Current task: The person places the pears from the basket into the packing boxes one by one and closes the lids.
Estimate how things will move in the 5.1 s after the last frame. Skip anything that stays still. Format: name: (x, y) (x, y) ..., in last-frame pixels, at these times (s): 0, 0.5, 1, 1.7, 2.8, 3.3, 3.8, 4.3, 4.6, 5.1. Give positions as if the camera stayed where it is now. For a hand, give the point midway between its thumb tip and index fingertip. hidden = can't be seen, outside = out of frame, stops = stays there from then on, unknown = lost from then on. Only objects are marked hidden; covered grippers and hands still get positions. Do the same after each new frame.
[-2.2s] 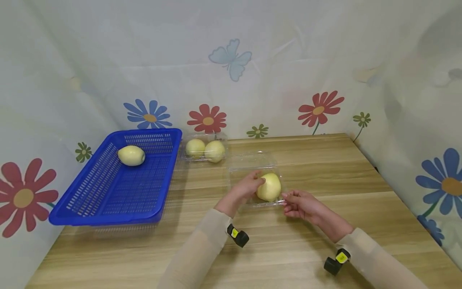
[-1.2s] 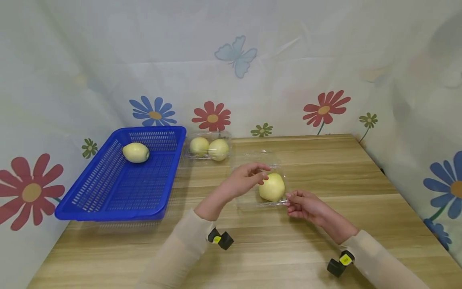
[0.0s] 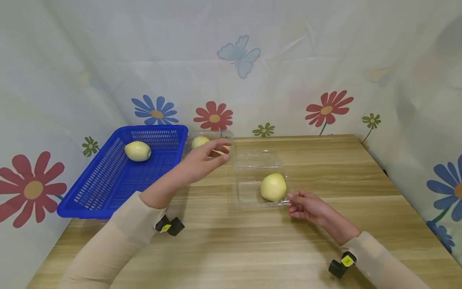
left hand: (225, 151) (188, 119) (155, 107) (134, 122) unknown

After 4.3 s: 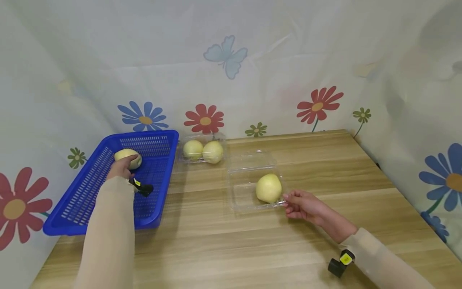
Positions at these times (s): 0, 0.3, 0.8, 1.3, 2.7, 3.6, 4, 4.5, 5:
pale yellow pear: (128, 159) (129, 159) (130, 159) (132, 158) (126, 147) (125, 129) (130, 126) (144, 126) (165, 130)
left hand: (129, 159) (127, 159) (124, 158) (126, 156) (126, 142) (119, 123) (124, 121) (139, 119) (159, 124)

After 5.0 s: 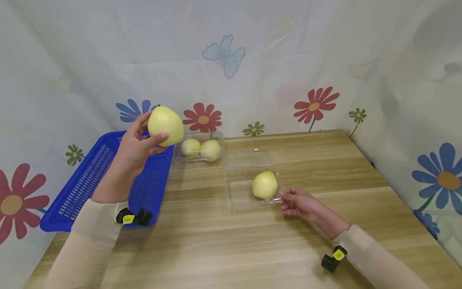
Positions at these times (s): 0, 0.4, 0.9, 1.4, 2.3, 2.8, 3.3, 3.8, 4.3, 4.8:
pale yellow pear: (165, 126) (181, 130) (197, 138) (220, 152) (240, 175) (244, 180) (246, 182) (245, 182) (245, 183) (243, 186)
left hand: (158, 121) (172, 125) (188, 133) (214, 149) (237, 172) (241, 177) (243, 180) stops

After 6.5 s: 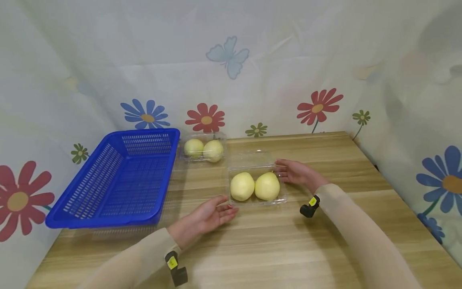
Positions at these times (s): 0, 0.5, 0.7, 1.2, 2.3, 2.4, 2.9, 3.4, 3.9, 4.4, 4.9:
left hand: (225, 196) (228, 196) (227, 197) (228, 196) (228, 193) (227, 192) (225, 191) (226, 192) (225, 192) (219, 183) (227, 193)
right hand: (270, 161) (266, 161) (264, 162) (270, 159) (265, 149) (264, 148) (266, 147) (266, 151) (270, 159) (271, 166) (271, 168)

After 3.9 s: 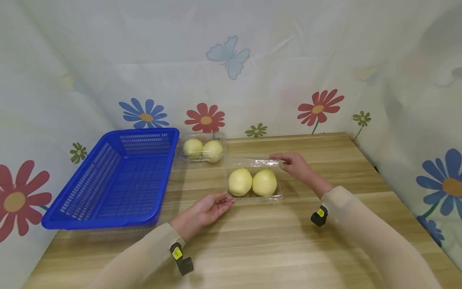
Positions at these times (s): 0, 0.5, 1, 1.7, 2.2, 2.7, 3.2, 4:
left hand: (224, 193) (219, 183) (226, 194) (227, 193) (227, 193) (227, 193) (225, 194) (213, 196)
right hand: (269, 160) (271, 167) (271, 169) (271, 167) (278, 182) (278, 194) (274, 195) (274, 191)

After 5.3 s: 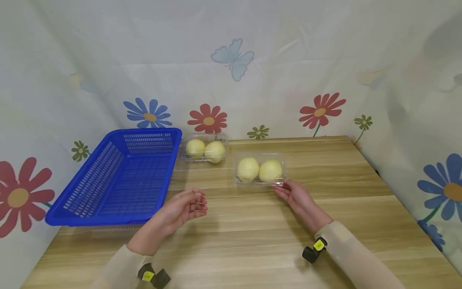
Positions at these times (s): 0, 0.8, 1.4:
pale yellow pear: (271, 172) (269, 163) (266, 154)
pale yellow pear: (248, 169) (247, 161) (245, 153)
clear plastic clamshell box: (260, 171) (258, 161) (256, 153)
left hand: (200, 194) (206, 203) (207, 207)
right hand: (276, 180) (273, 170) (269, 161)

